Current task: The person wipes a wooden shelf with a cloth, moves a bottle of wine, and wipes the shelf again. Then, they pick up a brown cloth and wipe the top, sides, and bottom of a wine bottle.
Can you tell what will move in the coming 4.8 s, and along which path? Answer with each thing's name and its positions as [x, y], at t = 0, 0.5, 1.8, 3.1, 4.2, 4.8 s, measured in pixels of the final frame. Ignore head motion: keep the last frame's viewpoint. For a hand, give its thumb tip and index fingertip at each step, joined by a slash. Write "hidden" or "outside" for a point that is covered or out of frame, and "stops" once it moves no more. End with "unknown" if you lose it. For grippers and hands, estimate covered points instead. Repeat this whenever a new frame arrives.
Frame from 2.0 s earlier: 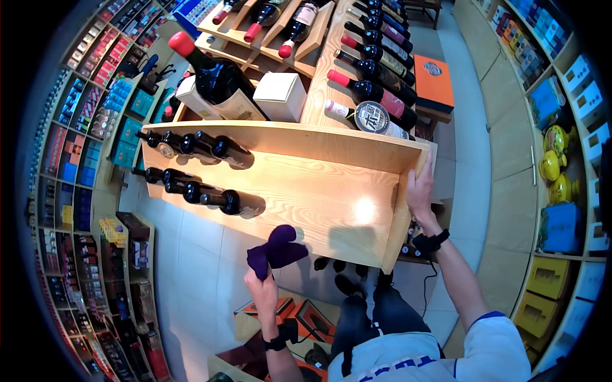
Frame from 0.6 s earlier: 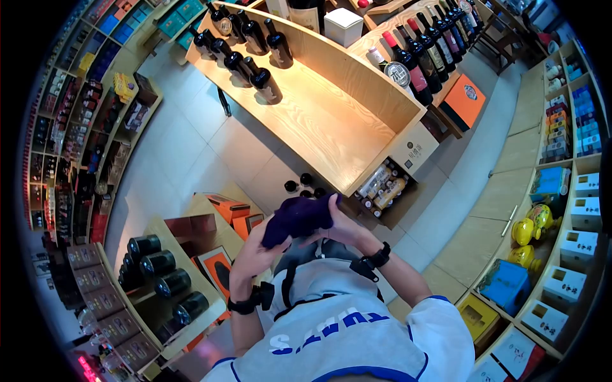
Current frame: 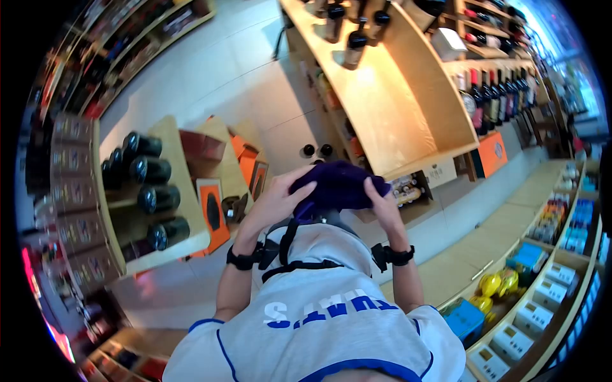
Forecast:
dark purple cloth: [338, 187] [306, 198] [237, 280] [225, 252] [197, 251] [162, 301]
left hand: [315, 184]/[319, 167] [280, 221]/[277, 204] [236, 297]/[210, 280] [214, 263]/[211, 252] [196, 256]/[191, 249] [157, 310]/[154, 304]
right hand: [366, 176]/[354, 173] [304, 200]/[298, 183] [227, 283]/[225, 270] [224, 260]/[220, 243] [189, 252]/[199, 254] [164, 319]/[148, 301]

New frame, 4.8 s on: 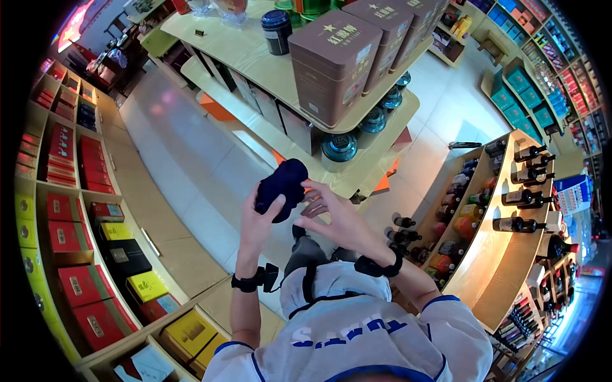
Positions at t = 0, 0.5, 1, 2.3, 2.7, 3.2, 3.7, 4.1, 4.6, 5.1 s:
dark purple cloth: [283, 188] [257, 91] [277, 76] [228, 44] [231, 40] [234, 44] [234, 44] [234, 44] hidden hidden
left hand: [284, 195]/[277, 180] [252, 100]/[244, 83] [268, 76]/[267, 65] [222, 51]/[215, 42] [223, 47]/[225, 36] [212, 61]/[205, 43] [255, 167]/[255, 162] [306, 202]/[306, 196] [317, 215]/[319, 208] [338, 234]/[339, 229]
right hand: [298, 220]/[303, 181] [235, 160]/[264, 107] [251, 114]/[281, 81] [226, 59]/[238, 40] [230, 53]/[241, 34] [212, 84]/[215, 68] [270, 186]/[273, 179] [355, 236]/[358, 229] [370, 238]/[372, 233] [344, 209]/[348, 204]

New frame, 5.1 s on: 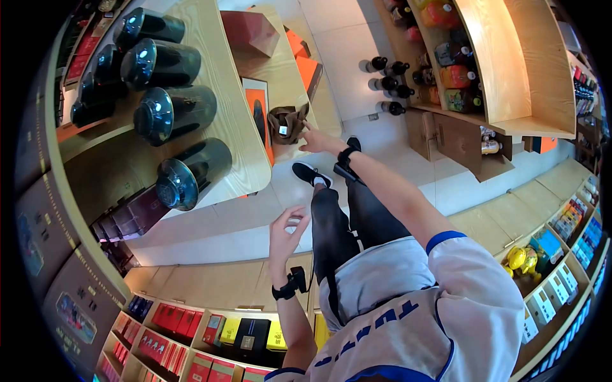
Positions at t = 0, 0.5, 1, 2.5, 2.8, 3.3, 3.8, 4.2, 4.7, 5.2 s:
brown cloth: [287, 124] [291, 125] [351, 154] [433, 299] [460, 286] [474, 273] [481, 245] [483, 218] [489, 209] [498, 217]
left hand: [306, 216]/[302, 205] [314, 220]/[310, 208] [323, 236]/[319, 223] [410, 284]/[428, 280] [446, 276]/[452, 273] [463, 273]/[473, 269] [471, 245]/[480, 232] [469, 222]/[479, 210] [468, 190]/[475, 180] [471, 186]/[485, 164]
right hand: [299, 149]/[297, 136] [298, 147]/[299, 137] [358, 178]/[353, 171] [440, 327]/[450, 320] [468, 304]/[483, 292] [470, 286]/[486, 270] [478, 249]/[488, 232] [487, 232]/[493, 217] [489, 237]/[495, 220] [495, 230]/[499, 216]

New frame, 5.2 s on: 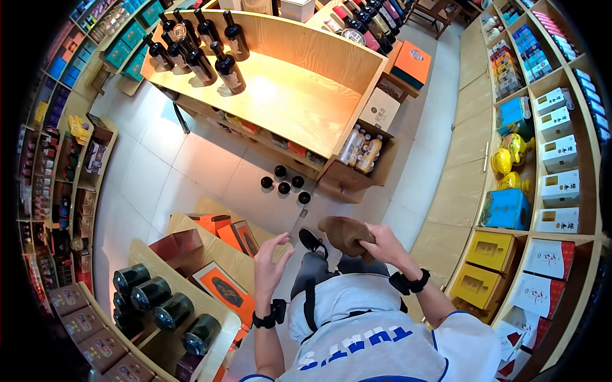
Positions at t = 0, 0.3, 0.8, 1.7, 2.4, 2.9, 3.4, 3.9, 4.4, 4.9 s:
brown cloth: [346, 234] [354, 240] [360, 237] [349, 218] [338, 205] [333, 204] [330, 201] [326, 200] [321, 200] [317, 198]
left hand: [292, 249]/[284, 231] [291, 250]/[284, 234] [285, 251]/[277, 236] [276, 252]/[269, 242] [290, 223]/[286, 217] [289, 222]/[286, 218] [290, 208]/[288, 204] [294, 205]/[291, 203] [310, 208]/[296, 196] [309, 204]/[299, 194]
right hand: [359, 240]/[355, 228] [359, 237]/[357, 223] [364, 230]/[363, 215] [352, 216]/[353, 208] [343, 209]/[342, 200] [341, 205]/[337, 200] [334, 203]/[336, 198] [332, 202]/[331, 197] [329, 201]/[328, 195] [322, 199]/[320, 191]

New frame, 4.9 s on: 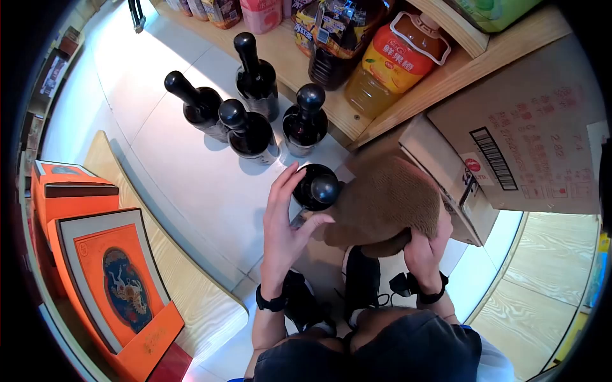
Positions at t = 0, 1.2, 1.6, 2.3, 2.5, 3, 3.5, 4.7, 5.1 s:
brown cloth: [384, 202] [336, 197] [351, 197] [353, 199] [353, 205] [322, 207] [323, 207] [366, 177] [348, 182]
left hand: [333, 214]/[302, 166] [310, 207]/[306, 174] [318, 202]/[306, 172] [323, 204]/[306, 170] [324, 204]/[302, 168] [309, 206]/[304, 173] [309, 204]/[304, 173] [328, 206]/[307, 173] [321, 212]/[299, 174]
right hand: [408, 211]/[403, 172] [325, 200]/[319, 167] [339, 191]/[333, 166] [342, 201]/[342, 174] [340, 198]/[340, 173] [310, 205]/[316, 166] [314, 204]/[319, 167] [367, 183]/[362, 170] [318, 208]/[311, 176]

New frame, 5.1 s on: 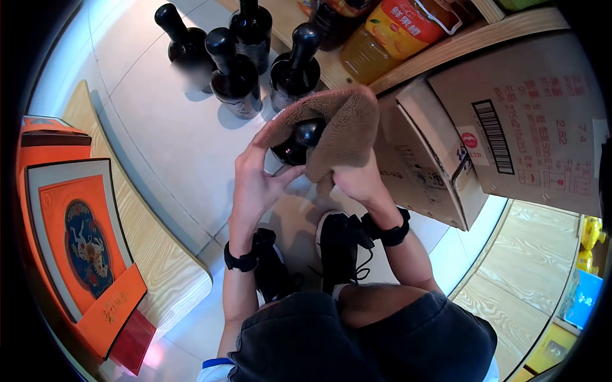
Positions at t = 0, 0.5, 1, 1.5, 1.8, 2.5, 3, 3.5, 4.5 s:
brown cloth: [339, 129] [322, 152] [338, 147] [356, 130] [351, 118] [360, 133] [361, 138] [365, 174] [264, 250]
left hand: [301, 168]/[283, 123] [301, 166]/[286, 124] [302, 167]/[285, 129] [306, 166]/[283, 115] [308, 166]/[271, 98] [302, 167]/[268, 100] [297, 167]/[269, 99] [305, 165]/[275, 99] [275, 233]/[254, 196]
right hand: [302, 154]/[299, 118] [286, 159]/[291, 109] [307, 156]/[322, 125] [338, 137]/[341, 117] [313, 139]/[310, 118] [298, 158]/[297, 136] [296, 161]/[304, 128] [324, 182]/[330, 149] [276, 256]/[259, 215]

